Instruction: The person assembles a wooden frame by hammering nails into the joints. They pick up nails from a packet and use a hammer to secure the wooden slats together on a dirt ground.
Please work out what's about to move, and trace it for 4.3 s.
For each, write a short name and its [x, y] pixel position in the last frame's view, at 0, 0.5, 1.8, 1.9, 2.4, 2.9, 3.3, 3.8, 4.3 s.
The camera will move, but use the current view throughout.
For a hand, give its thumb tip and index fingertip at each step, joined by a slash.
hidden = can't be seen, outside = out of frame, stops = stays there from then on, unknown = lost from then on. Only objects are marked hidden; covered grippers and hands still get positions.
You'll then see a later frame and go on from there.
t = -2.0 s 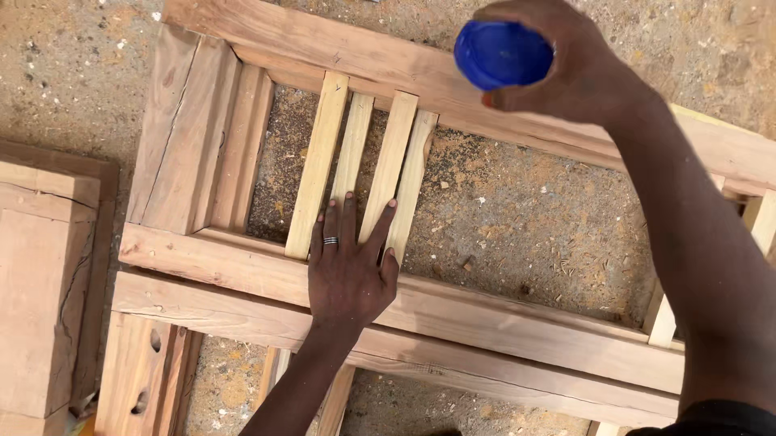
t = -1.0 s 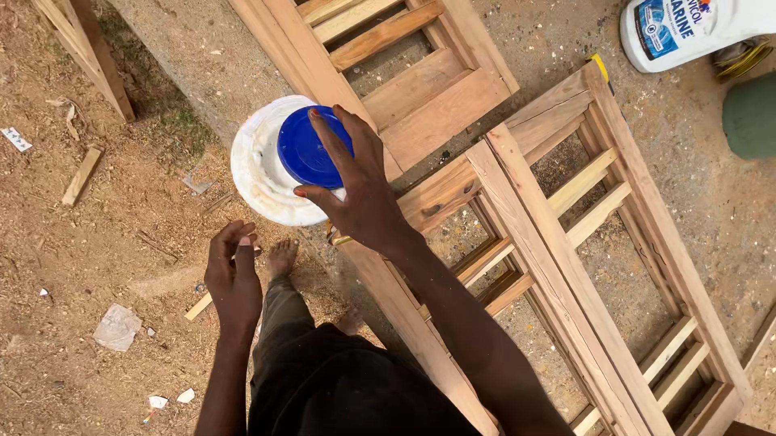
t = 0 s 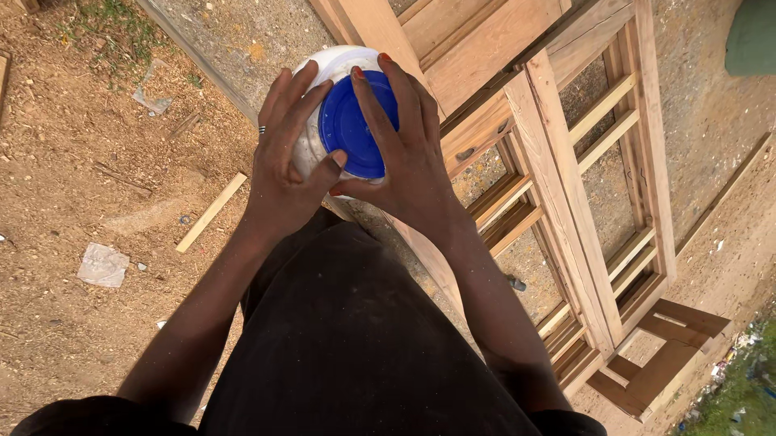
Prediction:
blue plastic lid: [361, 124] [366, 127] [385, 68] stops
yellow packet of nails: hidden hidden [442, 153] [429, 136] [415, 90] [425, 87] [521, 161] [493, 170] [482, 167]
left hand: [344, 157]/[328, 88] [347, 161]/[331, 93] [447, 203]/[445, 181] [427, 172]/[423, 156] [429, 101]/[398, 92] [438, 104]/[414, 100] [541, 160]/[509, 158] [520, 158]/[504, 166] [478, 178]/[480, 164]
right hand: [328, 197]/[355, 79] [323, 189]/[359, 99] [571, 284]/[598, 288] [552, 293]/[574, 299] [533, 308]/[546, 312] [527, 299]/[538, 299] [525, 299]/[537, 298] [519, 301]/[532, 299] [512, 298]/[527, 296]

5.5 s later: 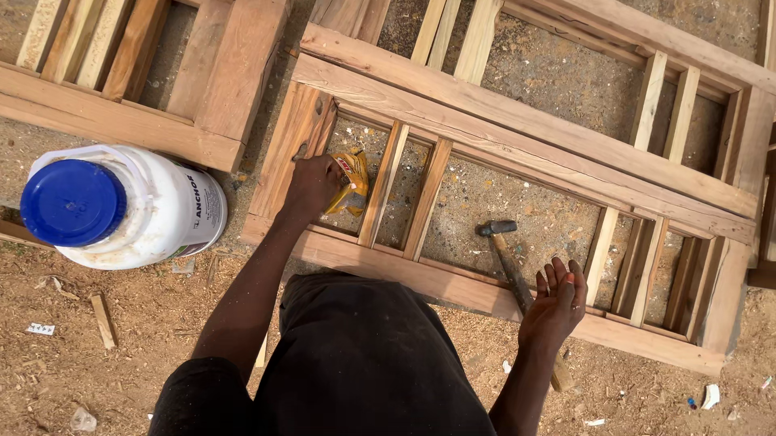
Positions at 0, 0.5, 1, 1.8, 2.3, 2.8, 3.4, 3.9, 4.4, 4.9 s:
wooden-handled hammer: [519, 288] [519, 288] [519, 288] [519, 288] [519, 288] [519, 288] [519, 288] [519, 288] [519, 288] [506, 269]
left hand: [337, 176]/[335, 179] [321, 165]/[328, 168] [328, 174]/[330, 176] [323, 191]/[319, 179] [327, 193]/[321, 189] [309, 178]/[307, 175] [387, 264]/[388, 265] [408, 267]/[416, 262] [428, 275]/[433, 263] [393, 232]/[395, 225]
right hand: [569, 278]/[570, 260] [604, 291]/[579, 259] [596, 282]/[573, 256] [471, 229]/[460, 222] [355, 205]/[361, 189] [337, 182]/[347, 172] [405, 269]/[412, 254] [445, 270]/[453, 252] [436, 278]/[447, 249] [515, 320]/[540, 296]

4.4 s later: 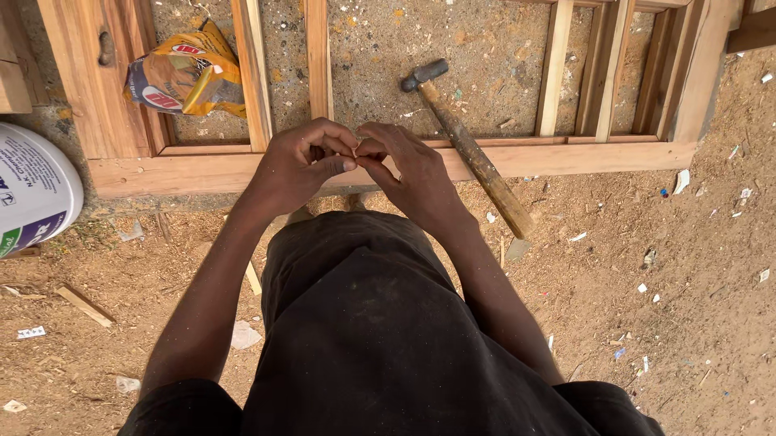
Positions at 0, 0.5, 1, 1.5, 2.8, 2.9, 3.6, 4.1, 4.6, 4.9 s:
wooden-handled hammer: [468, 147] [461, 122] [416, 176] [368, 189] [308, 147] [323, 153] [308, 146] [347, 148] [472, 174] [442, 203]
left hand: [353, 162]/[356, 144] [302, 119]/[300, 109] [302, 109]/[302, 103] [313, 118]/[317, 113] [234, 93]/[229, 84] [225, 94]/[220, 84] [222, 94]/[217, 86] [244, 98]/[235, 90] [324, 126]/[328, 106] [329, 123]/[326, 105]
right hand: [361, 164]/[358, 120] [484, 179]/[508, 142] [402, 227]/[404, 210] [379, 227]/[362, 207] [376, 203]/[347, 148] [380, 194]/[347, 147] [381, 181]/[338, 138] [415, 193]/[376, 140] [446, 257]/[488, 210] [413, 265]/[454, 225]

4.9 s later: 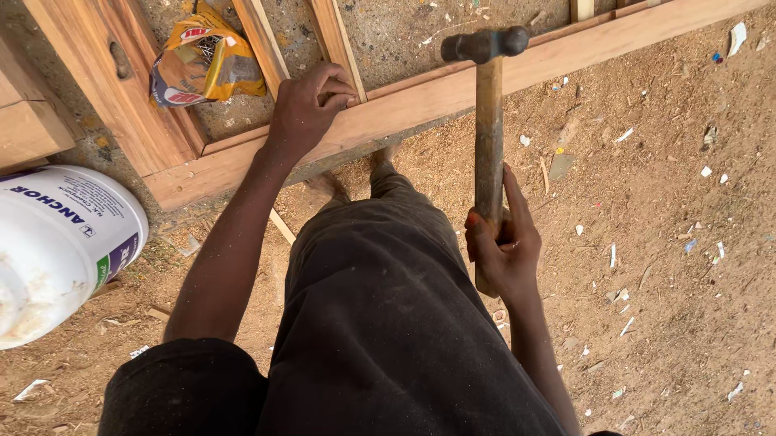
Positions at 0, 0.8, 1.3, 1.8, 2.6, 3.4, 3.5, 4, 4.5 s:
wooden-handled hammer: [489, 148] [421, 159] [413, 161] [411, 159] [410, 154] [440, 176] [443, 176] [452, 153] [441, 154]
left hand: [347, 96]/[341, 78] [352, 99]/[342, 78] [356, 101]/[341, 81] [352, 98]/[335, 85] [352, 102]/[335, 87] [329, 72]/[326, 58] [323, 65]/[319, 55] [311, 108]/[322, 98] [324, 95]/[328, 62]
right hand: [469, 219]/[503, 169] [432, 222]/[446, 175] [427, 224]/[438, 176] [426, 224]/[436, 177] [429, 219]/[434, 168] [453, 236]/[464, 189] [454, 233]/[468, 187] [452, 204]/[469, 164] [443, 182]/[459, 142]

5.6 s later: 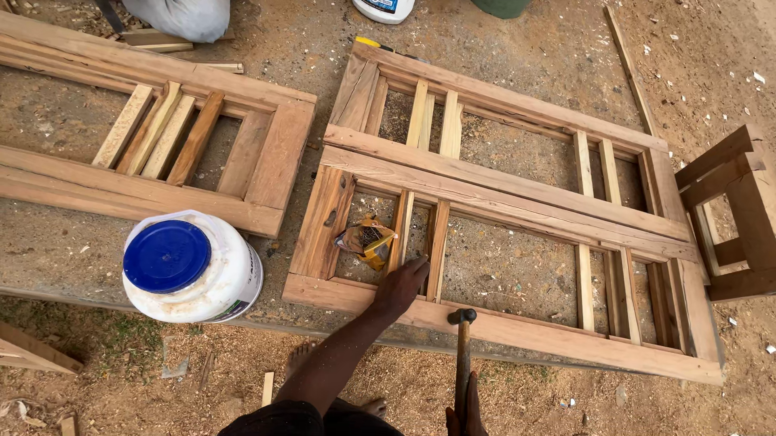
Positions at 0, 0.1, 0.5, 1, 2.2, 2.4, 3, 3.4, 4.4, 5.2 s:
wooden-handled hammer: [463, 366] [464, 365] [452, 352] [438, 326] [436, 337] [445, 328] [440, 345] [443, 348] [448, 346] [478, 215]
left hand: [417, 276]/[425, 266] [419, 275]/[423, 268] [403, 278]/[412, 275] [408, 283]/[416, 278] [412, 285]/[415, 282] [411, 285]/[416, 281] [411, 283]/[417, 277] [409, 282]/[417, 276] [406, 265]/[403, 263] [435, 255]/[427, 245]
right hand: [450, 397]/[470, 366] [449, 397]/[471, 366] [438, 392]/[461, 354] [426, 364]/[443, 331] [425, 371]/[445, 342] [429, 370]/[449, 342] [425, 377]/[445, 354] [422, 379]/[443, 355] [430, 371]/[457, 347] [495, 244]/[487, 213]

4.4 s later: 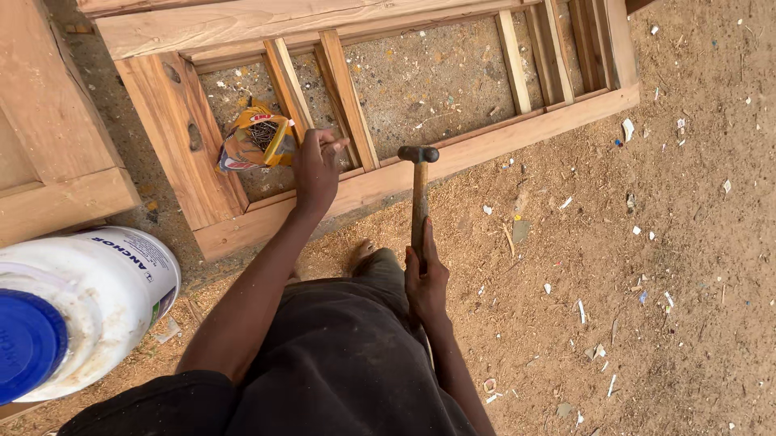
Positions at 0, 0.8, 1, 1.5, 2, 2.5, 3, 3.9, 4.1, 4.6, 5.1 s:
wooden-handled hammer: [420, 218] [415, 41] [391, 16] [400, 5] [521, 100] [519, 111] [512, 109] [470, 72] [442, 56] [407, 55] [400, 53]
left hand: [336, 140]/[332, 139] [367, 110]/[353, 100] [374, 109]/[359, 97] [366, 111]/[351, 100] [354, 33]/[349, 26] [346, 35]/[342, 24] [343, 42]/[341, 31] [344, 40]/[330, 27] [343, 39]/[332, 33] stops
right hand: [409, 249]/[430, 217] [444, 79]/[427, 35] [431, 32]/[391, 8] [441, 26]/outside [528, 128]/[527, 89] [528, 138]/[526, 104] [526, 134]/[515, 101] [485, 109]/[483, 65] [460, 97]/[458, 52] [431, 95]/[423, 54] [423, 93]/[414, 52]

